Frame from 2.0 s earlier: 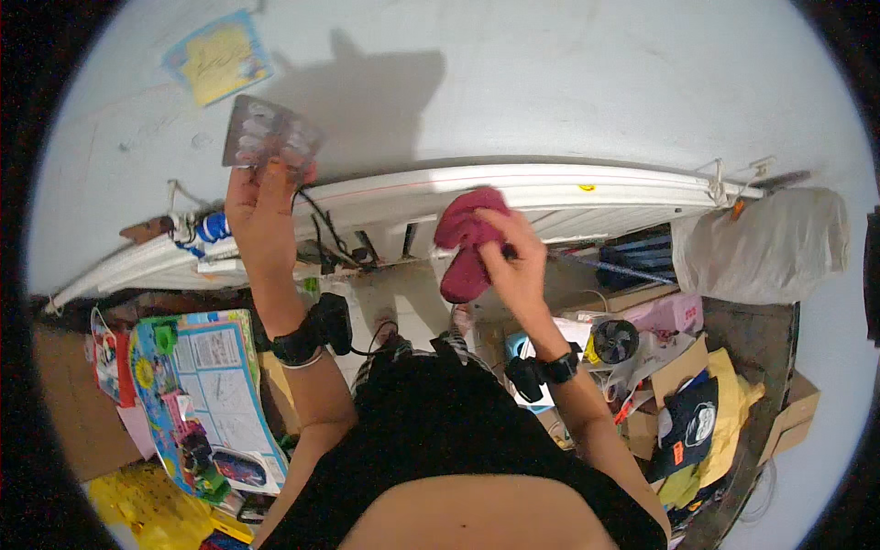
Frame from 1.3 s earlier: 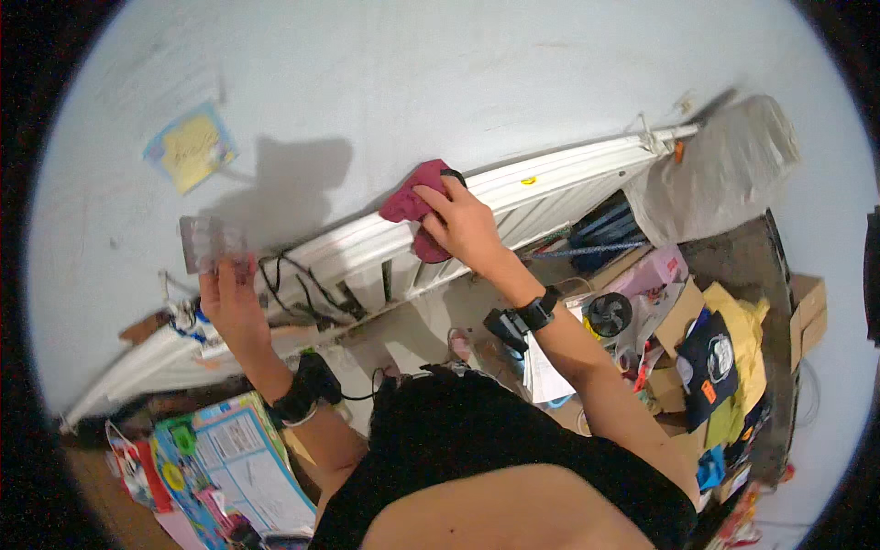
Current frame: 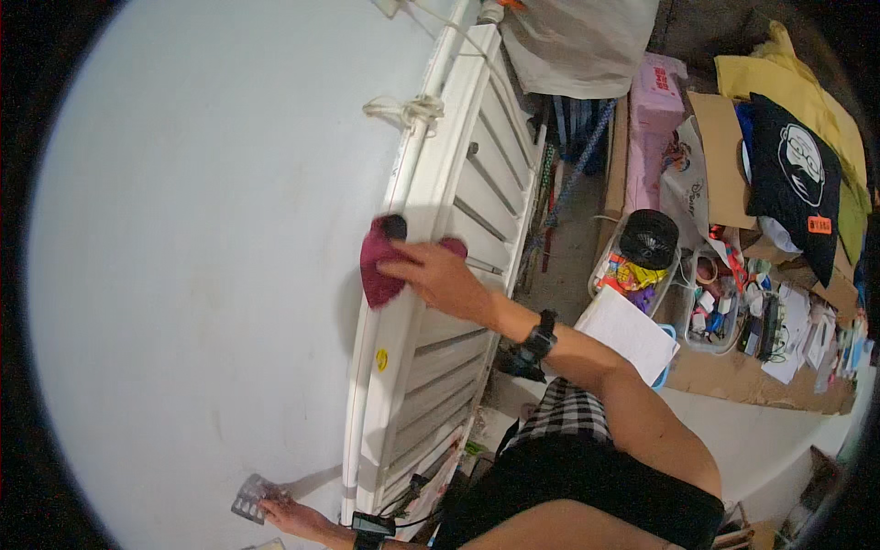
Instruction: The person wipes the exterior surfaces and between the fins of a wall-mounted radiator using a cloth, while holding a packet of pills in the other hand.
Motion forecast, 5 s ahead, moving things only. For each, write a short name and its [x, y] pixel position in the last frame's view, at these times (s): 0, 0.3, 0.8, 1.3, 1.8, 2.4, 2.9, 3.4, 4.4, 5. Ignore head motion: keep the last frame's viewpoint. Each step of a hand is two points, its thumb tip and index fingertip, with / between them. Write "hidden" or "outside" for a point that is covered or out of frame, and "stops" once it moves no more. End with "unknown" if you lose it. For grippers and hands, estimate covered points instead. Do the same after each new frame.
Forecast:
maroon cloth: [390, 261] [474, 215] [445, 206] [477, 201] [490, 204] [485, 259] [461, 268] [455, 289] [456, 338] [481, 264]
silver pill blister packs: [257, 499] [260, 504] [260, 507] [249, 521] [244, 514] [245, 522] [247, 518] [249, 515] [248, 504] [224, 464]
left hand: [259, 503]/[259, 494] [267, 496]/[257, 494] [260, 512]/[258, 504] [269, 523]/[255, 517] [271, 520]/[254, 514] [261, 527]/[249, 522] [258, 523]/[255, 512] [259, 514]/[257, 503] [255, 506]/[252, 492] [241, 461]/[252, 459]
right hand: [414, 270]/[387, 257] [488, 192]/[483, 166] [461, 218]/[446, 197] [472, 222]/[480, 196] [495, 200]/[499, 187] [487, 253]/[491, 242] [459, 281]/[463, 264] [455, 298]/[464, 275] [458, 335]/[460, 321] [485, 244]/[483, 239]

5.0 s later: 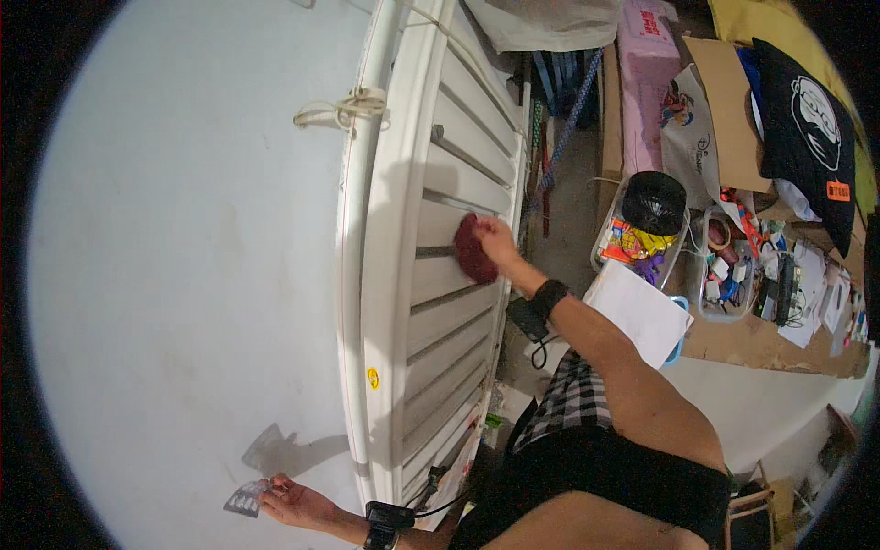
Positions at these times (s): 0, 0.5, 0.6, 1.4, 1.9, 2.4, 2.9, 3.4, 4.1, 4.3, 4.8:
maroon cloth: [472, 249] [481, 175] [472, 144] [483, 98] [520, 231] [464, 71] [418, 139] [403, 201] [399, 333] [391, 297] [421, 417]
silver pill blister packs: [247, 499] [264, 470] [265, 468] [261, 467] [258, 467] [262, 471] [258, 474] [259, 481] [252, 466] [260, 461] [285, 522]
left hand: [261, 494]/[272, 489] [263, 474]/[268, 469] [266, 477]/[269, 472] [269, 484]/[278, 483] [263, 476]/[271, 471] [269, 475]/[280, 479] [269, 475]/[283, 482] [266, 483]/[268, 471] [263, 470]/[259, 460] [275, 481]/[271, 473] [294, 525]/[290, 514]
right hand: [473, 228]/[471, 222] [484, 153]/[477, 147] [478, 116]/[468, 107] [477, 94]/[480, 80] [525, 230]/[518, 228] [466, 79]/[471, 63] [409, 162]/[410, 140] [384, 231]/[385, 216] [400, 358]/[386, 332] [396, 319]/[388, 288] [428, 422]/[407, 408]

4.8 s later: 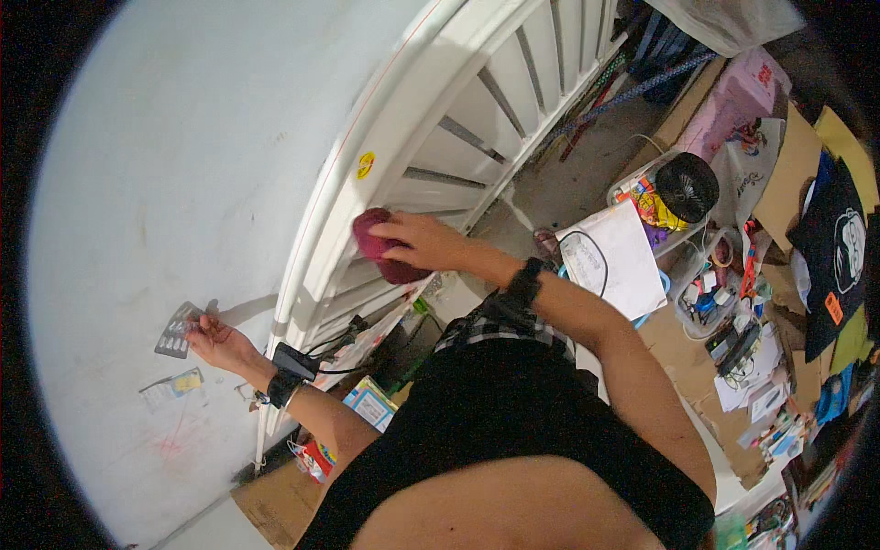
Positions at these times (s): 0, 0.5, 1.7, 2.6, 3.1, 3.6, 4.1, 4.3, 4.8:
maroon cloth: [385, 245] [432, 217] [422, 244] [377, 284] [374, 295] [364, 316] [347, 309] [350, 305] [344, 309]
silver pill blister packs: [180, 330] [191, 328] [165, 362] stops
left hand: [188, 336]/[189, 321] [199, 328]/[200, 321] [178, 364]/[175, 357] stops
right hand: [389, 254]/[375, 228] [437, 199]/[450, 183] [422, 231]/[429, 222] [372, 284]/[380, 266] [382, 300]/[377, 278] [371, 310]/[367, 291] [345, 323]/[339, 297] stops

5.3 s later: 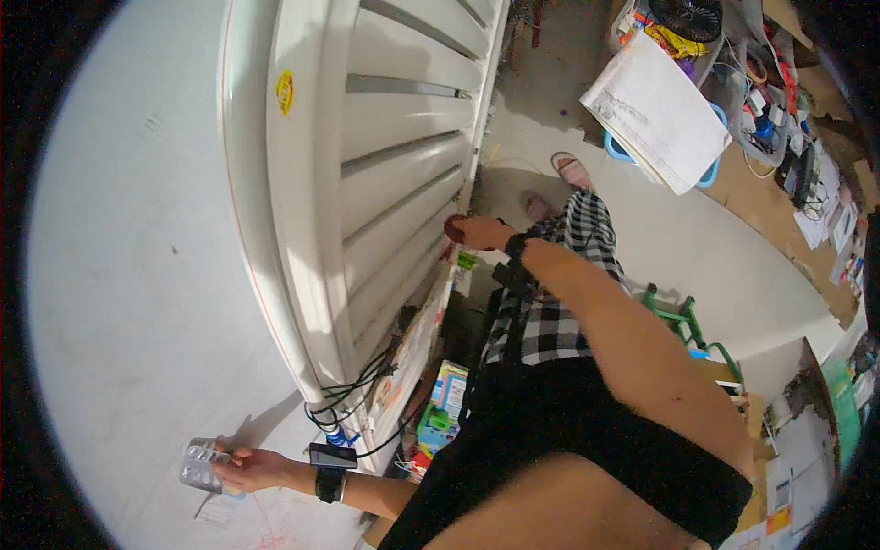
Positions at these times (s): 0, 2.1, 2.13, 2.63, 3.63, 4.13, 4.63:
maroon cloth: [455, 228] [530, 149] [525, 145] [523, 198] [382, 55] [399, 73] [352, 108]
right hand: [465, 240]/[454, 222] [529, 151]/[522, 132] [522, 161]/[513, 141] [541, 209]/[520, 198] [385, 59]/[386, 31] [388, 63]/[378, 35] [362, 144]/[361, 90]

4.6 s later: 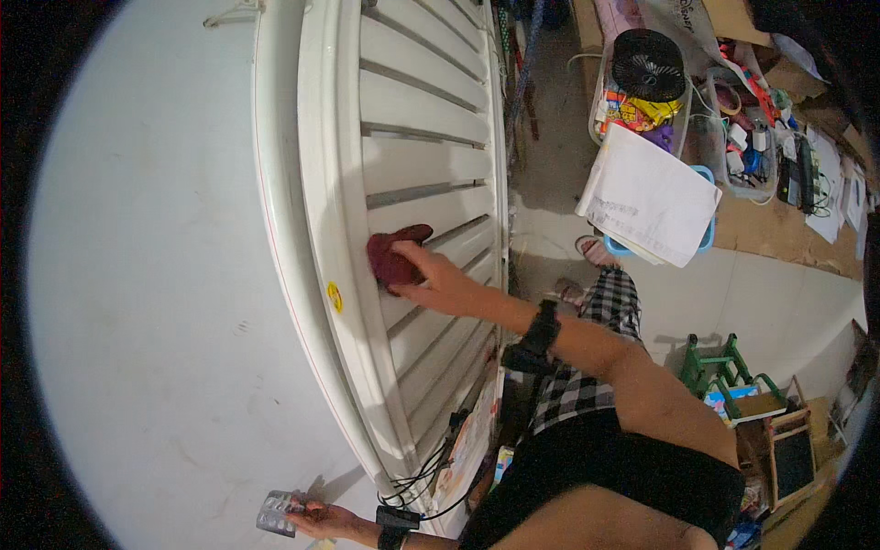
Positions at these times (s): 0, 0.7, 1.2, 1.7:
maroon cloth: [395, 256] [432, 246] [391, 120] [458, 153]
right hand: [406, 283]/[399, 240] [442, 280]/[433, 251] [406, 167]/[404, 132] [451, 158]/[446, 135]

